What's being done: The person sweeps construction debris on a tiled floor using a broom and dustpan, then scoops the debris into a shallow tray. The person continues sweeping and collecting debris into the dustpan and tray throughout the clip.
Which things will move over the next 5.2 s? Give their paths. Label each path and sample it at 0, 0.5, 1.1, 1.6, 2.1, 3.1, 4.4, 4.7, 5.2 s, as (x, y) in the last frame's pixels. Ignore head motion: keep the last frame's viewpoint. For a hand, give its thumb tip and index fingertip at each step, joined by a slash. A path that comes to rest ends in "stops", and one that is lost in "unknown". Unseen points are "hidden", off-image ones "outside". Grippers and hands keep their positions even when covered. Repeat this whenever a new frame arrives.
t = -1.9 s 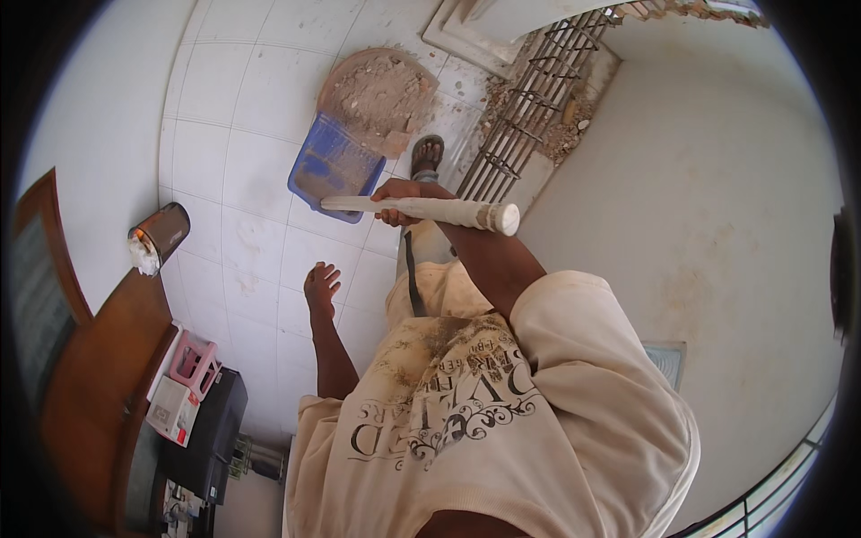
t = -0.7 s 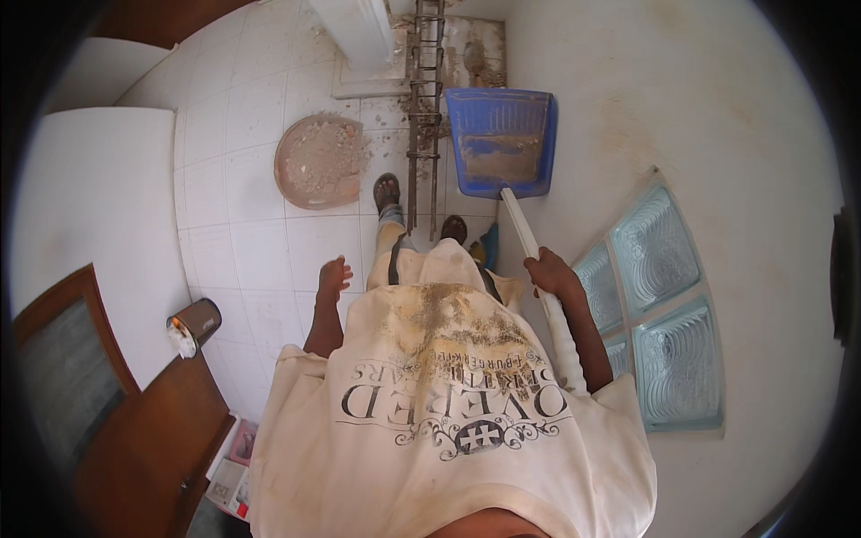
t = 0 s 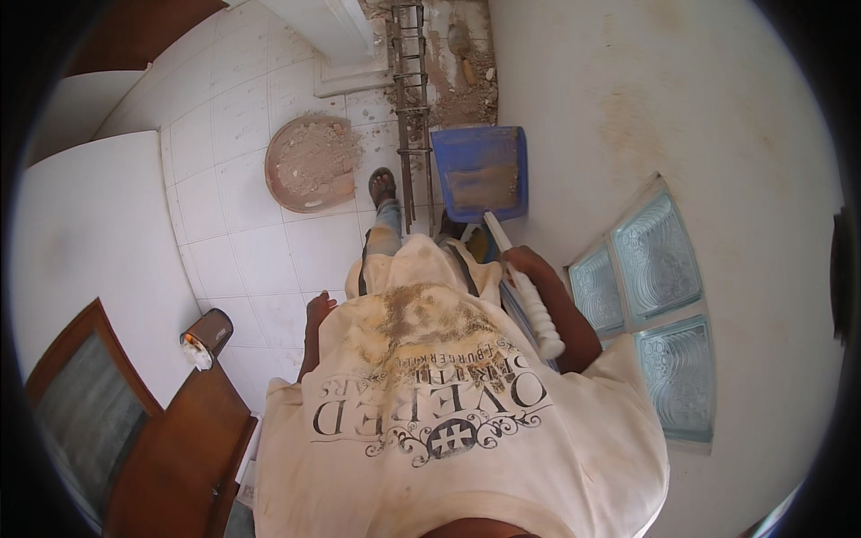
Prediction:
trowel with wooden handle: (461, 48) (461, 48) (461, 48) (461, 48) (461, 48) (461, 48) (459, 78) (469, 40) (466, 82)
left hand: (331, 295)/(327, 295) (301, 262)/(301, 261) (323, 318)/(328, 320) (233, 316)/(237, 319) (222, 246)/(227, 246) (408, 162)/(416, 164) (407, 159)/(409, 169) (414, 158)/(415, 167) (415, 164)/(412, 173)
right hand: (499, 258)/(504, 258) (481, 247)/(483, 251) (504, 270)/(511, 248) (505, 308)/(514, 302) (446, 277)/(444, 281) (459, 111)/(469, 117) (453, 87)/(449, 92) (460, 47)/(457, 54) (457, 89)/(453, 96)

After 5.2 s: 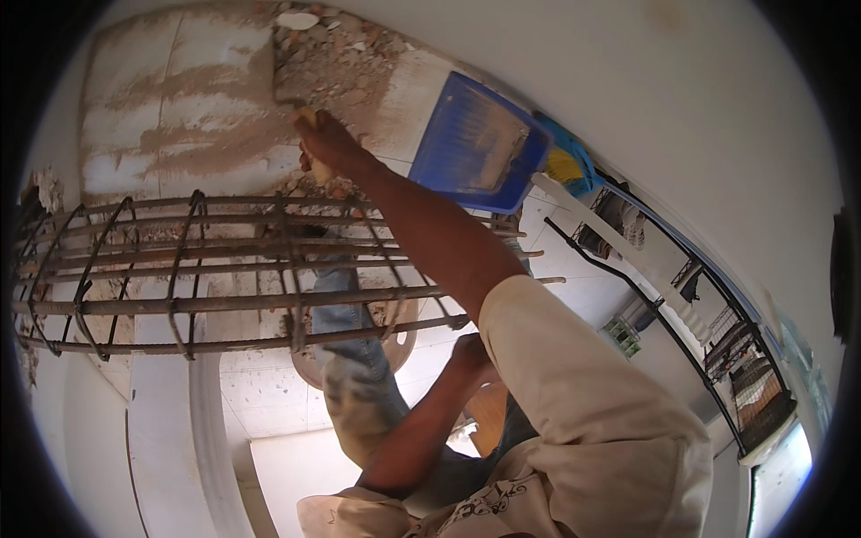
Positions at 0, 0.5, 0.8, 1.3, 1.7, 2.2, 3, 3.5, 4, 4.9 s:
blue dustpan with long white handle: (480, 145) (480, 145) (480, 145) (445, 134) (423, 125) (420, 119) stops
trowel with wooden handle: (285, 102) (320, 131) (296, 129) (273, 132) (222, 90) (348, 121) (270, 96) (345, 113) (287, 92) (378, 108)
left hand: (510, 354)/(508, 342) (361, 122)/(352, 146) (335, 137)/(323, 148) (304, 144)/(295, 160) (255, 105)/(236, 109) (369, 151)/(343, 145) (537, 347)/(531, 336) (520, 361)/(510, 363) (523, 353)/(512, 357) (519, 351)/(513, 351)
right hand: (296, 119)/(305, 124) (394, 180)/(375, 168) (579, 233)/(582, 228) (568, 206)/(572, 197) (541, 185)/(546, 178) (524, 176)/(528, 162) (298, 127)/(310, 115) (355, 146)/(373, 143) (314, 124)/(326, 120) (401, 143)/(401, 161)

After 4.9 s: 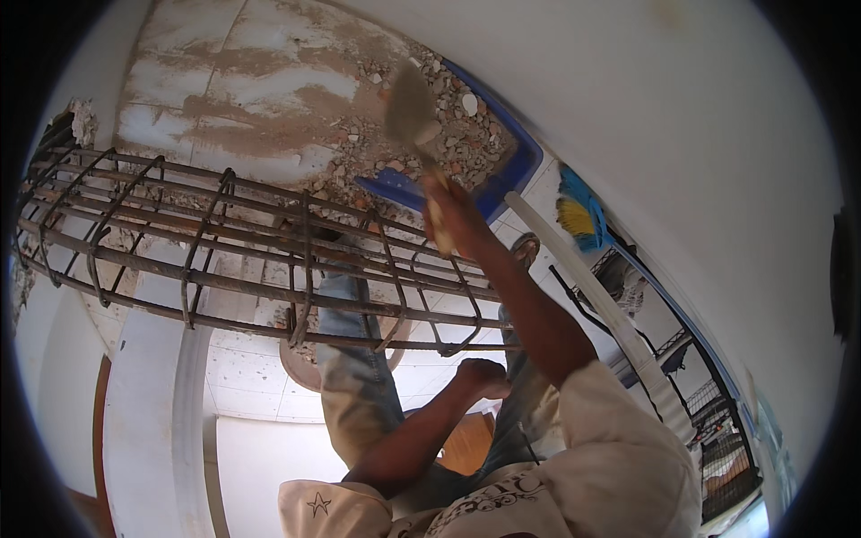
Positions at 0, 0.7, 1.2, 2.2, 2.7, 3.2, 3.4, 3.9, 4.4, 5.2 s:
blue dustpan with long white handle: (461, 145) (461, 145) (461, 145) (461, 145) (461, 145) (461, 145) (461, 145) (461, 145) (461, 145) (425, 178)
trowel with wooden handle: (417, 134) (438, 132) (363, 116) (302, 147) (419, 149) (374, 131) (269, 130) (430, 173) (246, 144) (246, 144)
left hand: (500, 388)/(494, 387) (498, 383)/(492, 383) (493, 389)/(491, 385) (491, 393)/(491, 390) (490, 400)/(484, 397) (488, 400)/(486, 395) (497, 393)/(490, 383) (487, 398)/(486, 394) (485, 396)/(477, 398) (443, 391)/(432, 406)
right hand: (431, 172)/(427, 188) (442, 168)/(442, 180) (377, 153)/(389, 145) (337, 172)/(343, 158) (422, 182)/(436, 182) (389, 174)/(401, 162) (296, 158)/(309, 143) (439, 210)/(454, 202) (461, 240)/(451, 245) (522, 275)/(527, 280)

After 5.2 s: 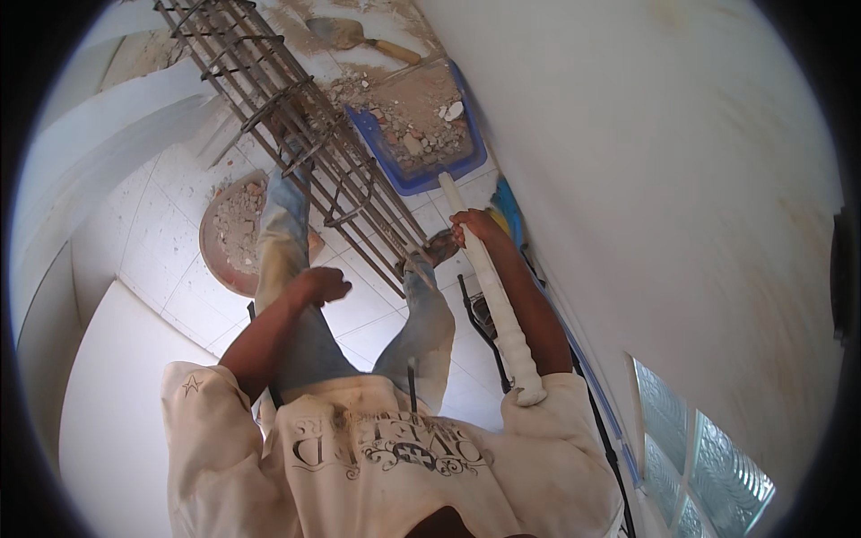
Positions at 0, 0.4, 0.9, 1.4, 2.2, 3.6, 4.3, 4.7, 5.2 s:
blue dustpan with long white handle: (420, 128) (430, 146) (431, 168) (434, 236) (354, 342) (317, 291) (313, 300) (314, 326) (314, 312)
left hand: (345, 288)/(329, 299) (333, 245)/(327, 256) (253, 240)/(260, 249) (329, 407)/(335, 407) (314, 400)/(322, 396) (285, 444)/(294, 438) (272, 434)/(281, 430) (254, 428)/(261, 424) (263, 407)/(267, 404)
right hand: (451, 219)/(453, 225) (478, 239)/(480, 242) (499, 256)/(498, 259) (503, 311)/(500, 312) (449, 391)/(452, 385) (345, 320)/(345, 319) (320, 334)/(334, 328) (306, 353)/(329, 348) (324, 338)/(327, 330)

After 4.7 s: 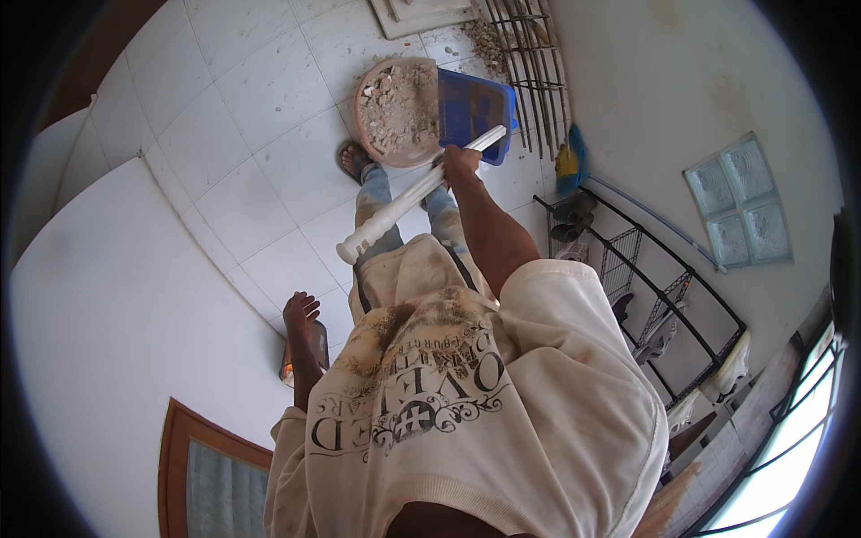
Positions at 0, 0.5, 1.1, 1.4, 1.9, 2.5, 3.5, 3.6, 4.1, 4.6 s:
blue dustpan with long white handle: (474, 117) (445, 113) (550, 114) (598, 126) (585, 138) (575, 123) (580, 128) (586, 138) (581, 179) (520, 171)
left hand: (298, 293)/(306, 294) (312, 272)/(315, 271) (449, 156)/(443, 164) (457, 140)/(453, 147) (488, 99)/(480, 104) (483, 241)/(482, 246) (490, 227)/(487, 232) (477, 217)/(473, 222) (386, 243)/(387, 247) (365, 264)/(364, 267)
right hand: (447, 150)/(465, 157) (454, 153)/(457, 146) (594, 206)/(586, 211) (633, 208)/(627, 212) (657, 191)/(642, 188) (644, 166)/(637, 172) (642, 207)/(639, 214) (647, 218)/(641, 225) (636, 279)/(621, 279) (564, 279)/(555, 286)

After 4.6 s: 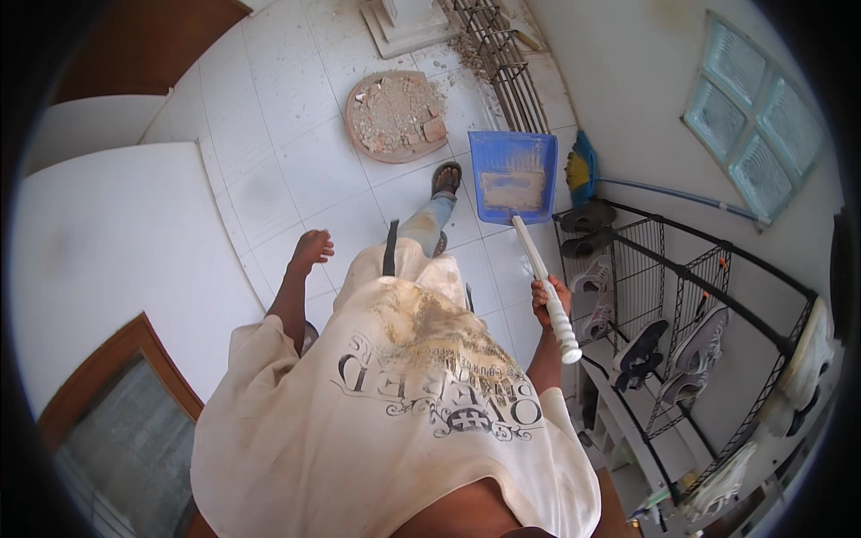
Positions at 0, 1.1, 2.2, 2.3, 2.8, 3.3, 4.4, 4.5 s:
blue dustpan with long white handle: (513, 178) (489, 225) (487, 218) stops
shallow brown debris tray: (394, 116) (394, 116) (394, 116) (394, 116) (394, 116) (393, 119) (377, 133) (377, 132)
left hand: (326, 232)/(329, 240) (267, 227)/(269, 233) (371, 131)/(369, 133) (375, 124)/(373, 127) (370, 115)/(370, 118) (363, 102)/(359, 108) (370, 80)/(362, 93) (370, 80)/(363, 92)
right hand: (552, 276)/(541, 283) (515, 315)/(531, 324) (410, 126)/(420, 130) (411, 126)/(421, 130) (420, 81)/(431, 83) (404, 106)/(413, 108) (398, 168)/(386, 171) (398, 170)/(386, 171)

